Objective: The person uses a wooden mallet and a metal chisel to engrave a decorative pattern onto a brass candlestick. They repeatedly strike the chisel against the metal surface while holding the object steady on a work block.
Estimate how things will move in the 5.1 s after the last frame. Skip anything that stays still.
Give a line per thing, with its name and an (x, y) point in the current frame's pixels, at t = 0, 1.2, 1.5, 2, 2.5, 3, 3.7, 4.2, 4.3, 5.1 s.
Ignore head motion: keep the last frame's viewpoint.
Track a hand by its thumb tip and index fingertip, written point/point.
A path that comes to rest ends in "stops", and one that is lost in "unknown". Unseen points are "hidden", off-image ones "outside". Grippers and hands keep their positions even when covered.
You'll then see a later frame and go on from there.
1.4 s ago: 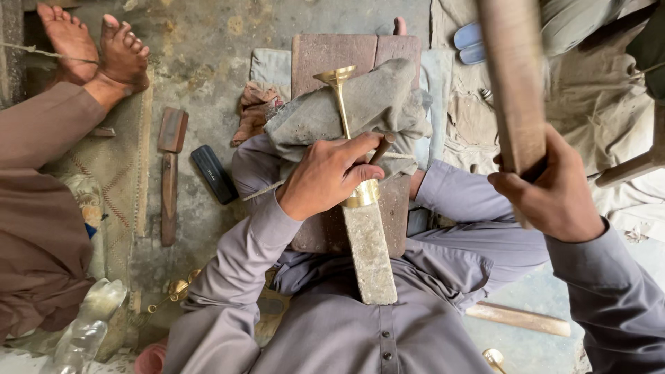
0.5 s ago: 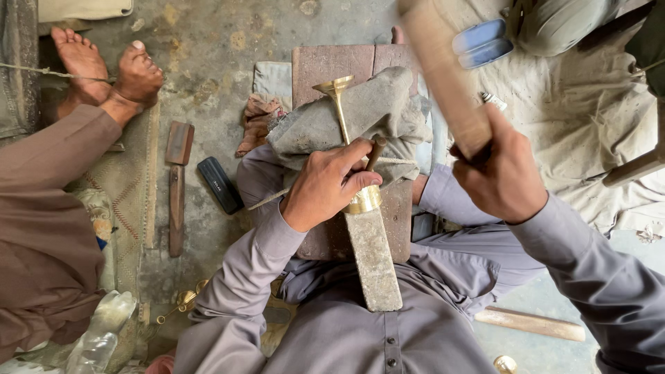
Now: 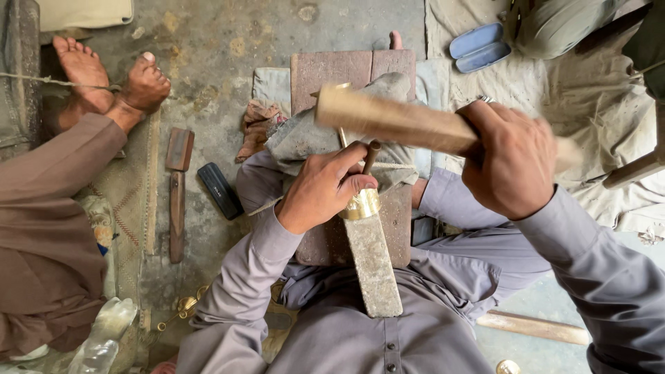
long wooden mallet stick: (442, 132) (441, 73) (441, 138) (433, 90) (428, 129) (424, 89) (430, 123) (432, 122) (415, 102) (457, 130)
small metal chisel: (370, 159) (364, 155) (363, 164) (360, 156) (360, 162) (355, 156) stops
left hand: (380, 180)/(368, 149) (375, 178)/(359, 155) (374, 182)/(362, 159) (371, 179)/(356, 163) (372, 182)/(357, 164) (368, 179)/(351, 167) (369, 177)/(350, 169) (369, 178)/(347, 173) (367, 176)/(348, 169) (366, 173)/(347, 167)
right hand: (466, 151)/(464, 129) (454, 143)/(455, 128) (465, 146)/(459, 131) (458, 135)/(454, 116) (458, 141)/(458, 122) (453, 130)/(451, 119) (453, 132)/(454, 117) (459, 134)/(454, 117) (454, 134)/(455, 115) (466, 125)/(463, 117)

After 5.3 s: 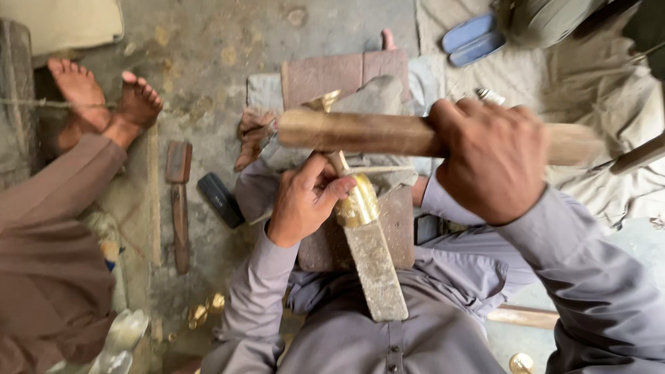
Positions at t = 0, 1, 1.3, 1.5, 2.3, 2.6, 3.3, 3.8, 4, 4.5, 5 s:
long wooden mallet stick: (436, 137) (322, 123) (316, 136) (349, 131) (342, 131) (383, 128) (348, 119) (388, 126) (395, 130) (340, 111) (371, 125)
small metal chisel: (340, 165) (311, 185) (313, 181) (321, 179) (308, 183) (319, 180) (310, 178) (317, 179) (325, 180) (310, 176) (325, 175)
left hand: (350, 179)/(335, 176) (329, 188)/(317, 181) (334, 189)/(323, 183) (339, 189)/(325, 181) (328, 187)/(316, 183) (334, 190)/(323, 186) (329, 187)/(318, 188) (332, 191)/(319, 182) (338, 193)/(322, 178) (329, 186)/(317, 189) (341, 192)/(325, 180)
right hand: (450, 126)/(450, 127) (393, 127)/(369, 97) (383, 133)/(370, 111) (405, 123)/(396, 106) (381, 121)/(372, 110) (390, 123)/(392, 113) (411, 108)/(392, 85) (411, 118)/(407, 110) (421, 123)/(413, 115) (390, 120)/(386, 106) (406, 118)/(408, 108)

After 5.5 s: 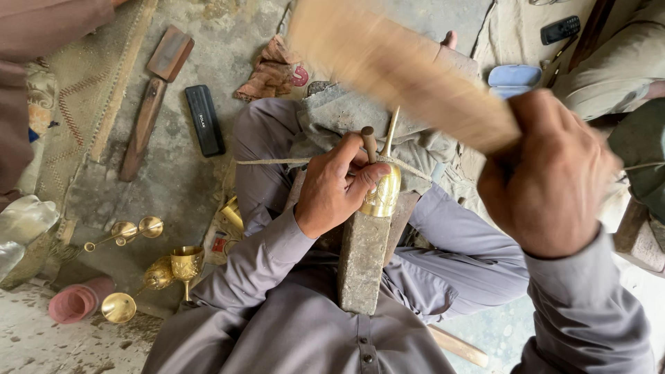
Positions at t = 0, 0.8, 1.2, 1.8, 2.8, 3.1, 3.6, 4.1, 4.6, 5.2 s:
long wooden mallet stick: (452, 104) (484, 87) (498, 169) (523, 268) (526, 275) (529, 274) (530, 246) (544, 113) (484, 152) (480, 117)
small metal chisel: (371, 146) (382, 144) (383, 153) (304, 176) (305, 197) (307, 195) (349, 168) (402, 158) stops
left hand: (389, 168)/(369, 155) (398, 168)/(381, 148) (393, 169)/(381, 154) (323, 186)/(309, 175) (320, 210)/(308, 195) (322, 207)/(309, 193) (360, 182)/(356, 147) (414, 171)/(410, 141) (413, 169)/(402, 155) (410, 172)/(405, 152)
right hand: (502, 136)/(512, 128) (511, 141)/(525, 131) (536, 200)/(545, 185) (478, 271)/(489, 275) (477, 278)/(489, 281) (479, 279)/(488, 281) (485, 263)/(499, 259) (498, 195)/(539, 175) (504, 172)/(519, 162) (499, 176)/(516, 160)

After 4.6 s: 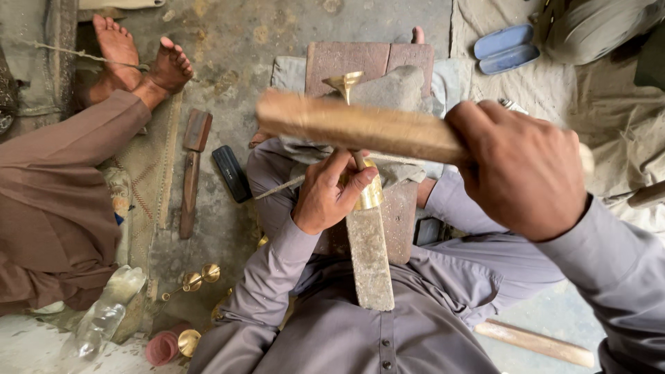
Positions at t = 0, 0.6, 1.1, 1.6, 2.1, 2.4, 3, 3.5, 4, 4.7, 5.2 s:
long wooden mallet stick: (426, 136) (411, 107) (426, 144) (431, 139) (425, 92) (427, 130) (424, 110) (420, 123) (429, 125) (441, 259) (441, 259)
small metal chisel: (359, 162) (362, 164) (362, 170) (363, 165) (366, 162) (361, 162) (361, 159) (358, 157) (359, 159) (339, 154) (338, 153)
left hand: (374, 171)/(363, 162) (374, 174)/(368, 158) (375, 176)/(370, 159) (371, 173)/(366, 164) (378, 178)/(370, 153) (375, 178)/(367, 154) (374, 176)/(368, 156) (371, 176)/(368, 155) (370, 175)/(368, 157) (353, 161)/(349, 145) (353, 163)/(347, 144)
right hand: (452, 147)/(462, 133) (454, 152)/(459, 132) (454, 145)/(457, 136) (476, 149)/(468, 131) (445, 151)/(454, 121) (450, 141)/(449, 118) (457, 132)/(461, 116) (455, 130)/(446, 108) (462, 128)/(454, 115) (534, 303)/(528, 300) (468, 348)/(486, 353)

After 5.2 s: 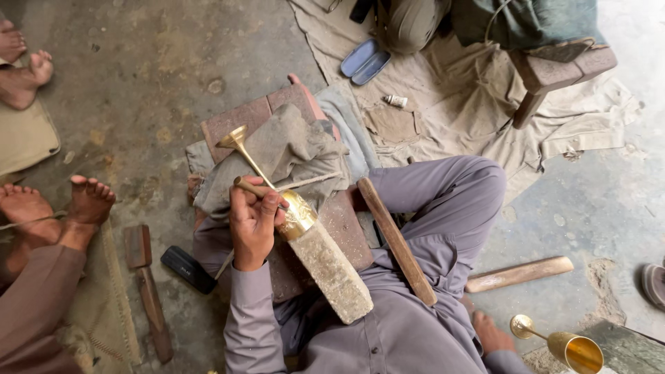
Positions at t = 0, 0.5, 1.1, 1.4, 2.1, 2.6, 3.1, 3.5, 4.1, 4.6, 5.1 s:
long wooden mallet stick: (396, 241) (396, 241) (396, 241) (396, 241) (396, 241) (396, 241) (396, 241) (404, 201) (281, 130) (289, 128) (289, 132)
small metal chisel: (257, 190) (253, 189) (256, 192) (260, 190) (261, 190) (229, 206) (253, 188) (261, 184) (265, 184) stops
small black object: hidden (468, 225) hidden hidden hidden (500, 267) hidden hidden hidden hidden hidden
left hand: (272, 193)/(262, 180) (269, 192)/(259, 180) (271, 193)/(262, 182) (273, 193)/(264, 182) (274, 193)/(266, 181) (247, 204)/(234, 196) (274, 195)/(260, 183) (279, 191)/(264, 182) (284, 191)/(269, 194) stops
right hand: (473, 311)/(490, 307) (463, 225)/(459, 210) (505, 370)/outside unknown

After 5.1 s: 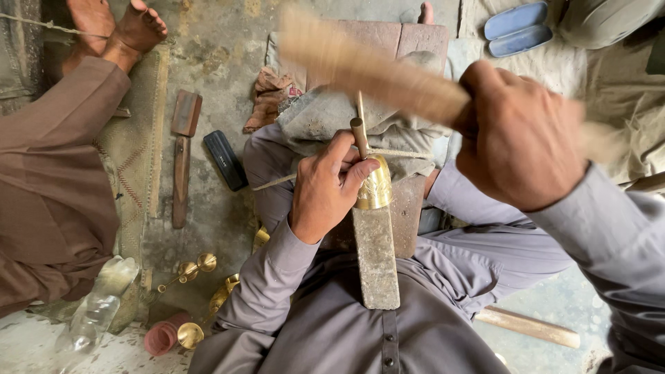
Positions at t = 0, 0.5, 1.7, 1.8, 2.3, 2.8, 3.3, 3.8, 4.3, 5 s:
long wooden mallet stick: (447, 102) (444, 107) (449, 117) (458, 132) (417, 71) (408, 100) (393, 77) (401, 103) (408, 106) (394, 93)
small metal chisel: (361, 139) (363, 139) (371, 142) (374, 148) (346, 148) (346, 150) (347, 148) (351, 151) stops
left hand: (379, 159)/(357, 152) (379, 163)/(359, 149) (382, 169)/(365, 152) (380, 170)/(366, 152) (365, 167)/(347, 158) (363, 171)/(345, 153) (364, 171)/(346, 151) (366, 173)/(348, 156) (365, 174)/(348, 154) (363, 178)/(346, 159)
right hand: (466, 108)/(471, 85) (476, 116)/(484, 103) (506, 138)/(504, 121) (500, 141)/(504, 124) (447, 120)/(467, 68) (454, 93)/(453, 83) (458, 93)/(442, 71) (455, 101)/(445, 84) (456, 103)/(458, 96) (456, 112)/(452, 97)

